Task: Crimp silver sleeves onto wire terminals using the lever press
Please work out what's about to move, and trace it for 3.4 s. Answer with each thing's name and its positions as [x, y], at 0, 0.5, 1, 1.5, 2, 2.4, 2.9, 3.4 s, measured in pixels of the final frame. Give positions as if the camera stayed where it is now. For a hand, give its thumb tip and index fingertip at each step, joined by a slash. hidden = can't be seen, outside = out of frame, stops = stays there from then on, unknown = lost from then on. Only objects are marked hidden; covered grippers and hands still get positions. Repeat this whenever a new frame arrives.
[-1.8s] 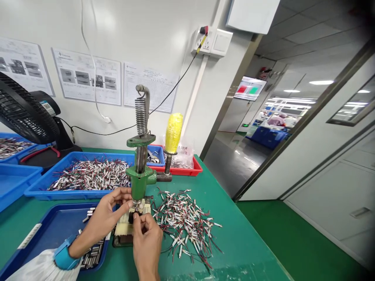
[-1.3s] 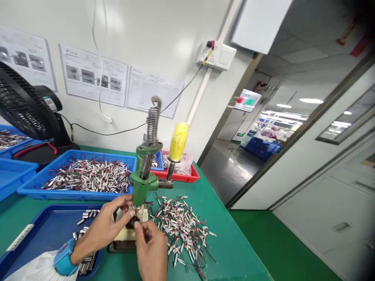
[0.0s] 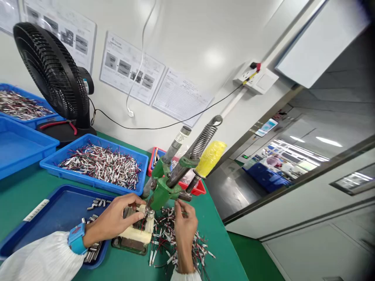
white wire terminal: hidden [181, 217] [178, 216] [179, 214] [145, 217] [146, 217] [145, 218] [149, 218]
silver sleeve: hidden hidden hidden hidden hidden [125, 201] [142, 207] [148, 210]
left hand: [142, 212]/[143, 208] [144, 211]/[144, 204] [154, 215]/[147, 219] [107, 201]/[111, 202] [108, 206]/[109, 212] [123, 201]/[125, 200] [141, 208]/[142, 206] [148, 210]/[145, 212]
right hand: [177, 203]/[175, 202] [187, 216]/[185, 212] [185, 216]/[181, 213] [181, 218]/[180, 218] [143, 226]/[144, 222] [143, 224]/[142, 224] [146, 225]/[142, 226] [152, 226]/[147, 226]

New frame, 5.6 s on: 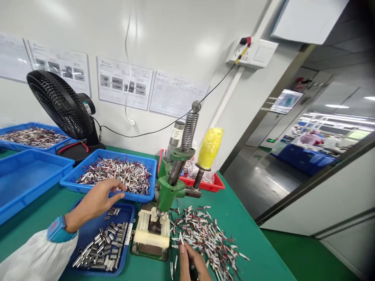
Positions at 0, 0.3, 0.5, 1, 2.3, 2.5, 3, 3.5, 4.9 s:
silver sleeve: hidden hidden hidden [130, 208] [156, 214] [154, 213] [157, 217] [159, 214] hidden
left hand: [125, 194]/[126, 193] [116, 214]/[119, 216] [120, 214]/[125, 218] [126, 208]/[132, 210] [153, 215]/[156, 209] [153, 216]/[155, 210] [153, 216]/[155, 211] [160, 217]/[160, 215] [126, 206]/[129, 205]

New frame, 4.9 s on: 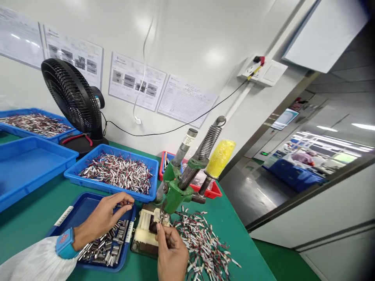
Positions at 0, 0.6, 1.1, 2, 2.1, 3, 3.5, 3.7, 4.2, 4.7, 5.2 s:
yellow-handled press lever: [220, 159] [220, 159] [220, 159] [252, 221] [240, 178] [220, 158] stops
white wire terminal: [161, 221] [159, 220] [160, 220] [161, 225] [160, 215] [162, 217] [166, 218] [155, 211] hidden hidden hidden
silver sleeve: [131, 205] [150, 207] [162, 215] [161, 222] [160, 212] [161, 214] [164, 216] [155, 210] hidden hidden hidden
white wire terminal: hidden hidden hidden hidden hidden [193, 208] [190, 208] [188, 207] [182, 219] [162, 222] [159, 219]
left hand: [131, 205]/[133, 204] [149, 209]/[148, 206] [166, 213]/[166, 211] [158, 216]/[159, 212] [158, 215]/[159, 210] [158, 215]/[160, 210] [171, 218]/[166, 222] [155, 209]/[156, 208] [117, 208]/[120, 210] [119, 209]/[120, 214] [143, 206]/[143, 203]
right hand: [159, 226]/[156, 233] [158, 226]/[154, 236] [161, 225]/[156, 234] [291, 181]/[259, 176] [255, 175]/[249, 167] [198, 208]/[196, 206] [196, 210]/[192, 207] [194, 210]/[190, 206] [182, 225]/[185, 222] [162, 228]/[157, 233] [159, 224]/[156, 236]

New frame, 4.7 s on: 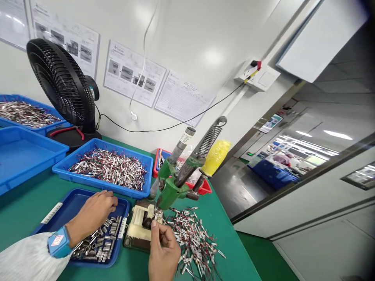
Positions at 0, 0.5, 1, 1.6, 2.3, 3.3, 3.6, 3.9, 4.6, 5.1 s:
yellow-handled press lever: [216, 158] [216, 158] [216, 158] [216, 158] [229, 167] [216, 157] stops
silver sleeve: hidden [137, 201] [154, 208] [154, 211] [153, 208] [153, 210] [153, 210] [161, 212] hidden hidden
white wire terminal: hidden hidden hidden hidden hidden hidden hidden [183, 210] [180, 212] [156, 217]
left hand: [112, 205]/[113, 210] [138, 202]/[137, 199] [158, 207]/[153, 195] [154, 211]/[156, 200] [152, 210]/[153, 206] [153, 211]/[153, 207] [152, 212]/[152, 203] [167, 215]/[160, 217] [106, 206]/[109, 208] [123, 203]/[124, 204]
right hand: [155, 223]/[150, 229] [153, 220]/[149, 232] [156, 220]/[150, 231] [174, 227]/[170, 227] [238, 181]/[239, 174] [176, 220]/[172, 217] [178, 217]/[174, 215] [185, 214]/[182, 208] [179, 219]/[179, 214] [155, 223]/[152, 225]

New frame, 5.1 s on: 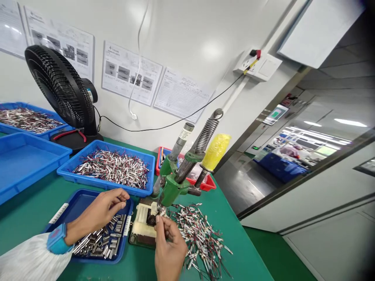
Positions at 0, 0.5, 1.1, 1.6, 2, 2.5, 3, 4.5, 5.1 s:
silver sleeve: [127, 201] [131, 199] [158, 206] [159, 209] [156, 205] [157, 209] [159, 210] hidden hidden
white wire terminal: hidden hidden hidden hidden hidden hidden [191, 202] [157, 213] [157, 214]
silver sleeve: hidden hidden hidden hidden hidden hidden hidden [137, 203] [159, 208]
left hand: [126, 202]/[128, 203] [132, 200]/[131, 196] [161, 205]/[160, 204] [156, 208]/[159, 201] [154, 209]/[156, 204] [154, 209]/[156, 205] [157, 213]/[159, 207] [137, 202]/[137, 204] [161, 206]/[162, 203]
right hand: [159, 220]/[156, 222] [159, 216]/[155, 229] [159, 216]/[154, 229] [172, 222]/[171, 225] unknown

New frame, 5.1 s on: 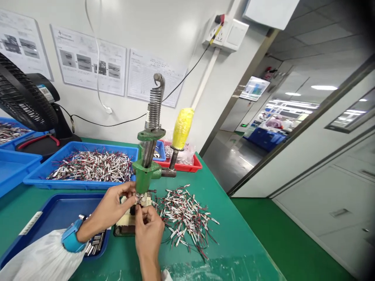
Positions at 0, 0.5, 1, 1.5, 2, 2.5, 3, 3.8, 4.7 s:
white wire terminal: hidden hidden hidden hidden [168, 185] [175, 182] [157, 199] [140, 204] [140, 203]
silver sleeve: hidden hidden hidden hidden hidden hidden hidden [110, 196] [136, 196]
left hand: [138, 195]/[141, 192] [135, 197]/[139, 188] [133, 200]/[135, 197] [133, 199]/[135, 195] [137, 201]/[138, 197] [114, 181]/[116, 177] [104, 206]/[108, 209] [109, 196]/[112, 198] [138, 194]/[140, 188]
right hand: [139, 205]/[137, 219] [145, 209]/[146, 219] unknown

